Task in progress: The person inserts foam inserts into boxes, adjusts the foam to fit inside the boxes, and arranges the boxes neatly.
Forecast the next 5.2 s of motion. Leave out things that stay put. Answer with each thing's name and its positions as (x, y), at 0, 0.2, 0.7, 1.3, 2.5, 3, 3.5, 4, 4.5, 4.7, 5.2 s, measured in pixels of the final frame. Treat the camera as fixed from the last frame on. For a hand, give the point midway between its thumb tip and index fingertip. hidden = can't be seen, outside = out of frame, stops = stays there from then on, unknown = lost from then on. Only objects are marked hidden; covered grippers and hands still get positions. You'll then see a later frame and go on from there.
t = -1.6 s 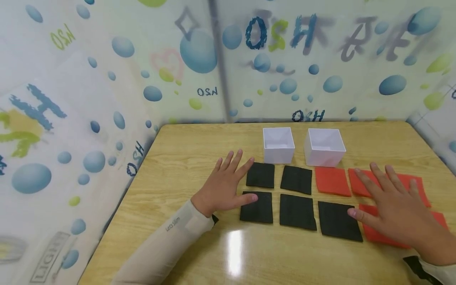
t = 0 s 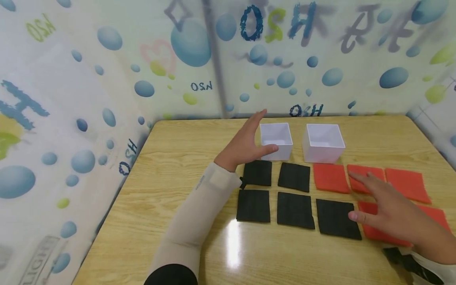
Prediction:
black foam square: (338, 219) (338, 219) (338, 219) (338, 219) (338, 219) (335, 218) (335, 209) (333, 203) (330, 192) (326, 185) (313, 165)
right hand: (343, 193) (344, 197) (343, 207) (342, 217) (340, 221) (340, 221) (339, 215) (338, 207) (336, 194) (332, 186) (321, 166)

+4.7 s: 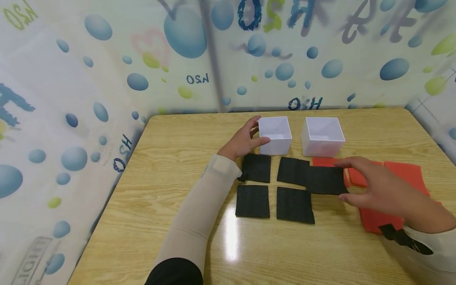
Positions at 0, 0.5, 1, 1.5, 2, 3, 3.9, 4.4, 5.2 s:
black foam square: (326, 180) (313, 160) (298, 140) (286, 128) (277, 124) (274, 126) stops
right hand: (333, 181) (321, 161) (306, 141) (292, 129) (283, 123) (278, 125) (276, 141) (274, 144) unknown

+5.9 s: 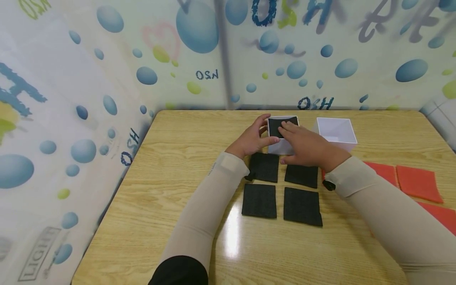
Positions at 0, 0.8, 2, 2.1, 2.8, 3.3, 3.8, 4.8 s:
right hand: (277, 145) (276, 145) (274, 146) (274, 145) (274, 140) (284, 150) (303, 180) (311, 202)

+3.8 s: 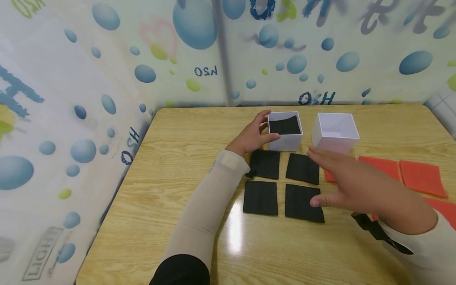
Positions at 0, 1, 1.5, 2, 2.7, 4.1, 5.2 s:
black foam square: (304, 203) (304, 203) (304, 203) (304, 202) (305, 203) (307, 199) (301, 184)
right hand: (304, 177) (312, 199) (311, 206) (313, 211) (313, 212) (316, 204) (310, 186)

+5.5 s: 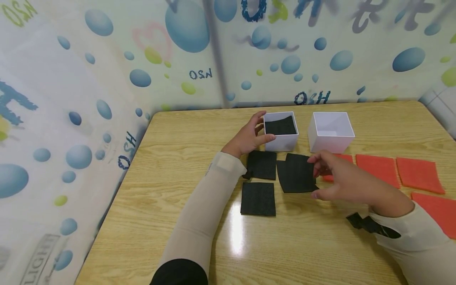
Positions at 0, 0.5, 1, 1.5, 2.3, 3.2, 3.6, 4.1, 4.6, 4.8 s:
black foam square: (296, 177) (297, 169) (297, 159) (295, 140) (286, 122) (280, 122) stops
right hand: (305, 179) (306, 170) (306, 161) (304, 141) (293, 122) (286, 120) (284, 121) (285, 124) (281, 131) (278, 139)

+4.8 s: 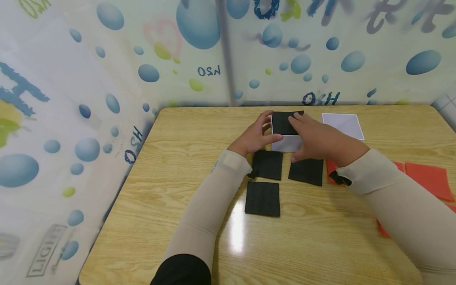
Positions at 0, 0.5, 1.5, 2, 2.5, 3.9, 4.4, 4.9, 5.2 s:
right hand: (286, 139) (285, 143) (280, 145) (282, 145) (281, 145) (279, 141) (275, 170) (272, 193) (271, 199)

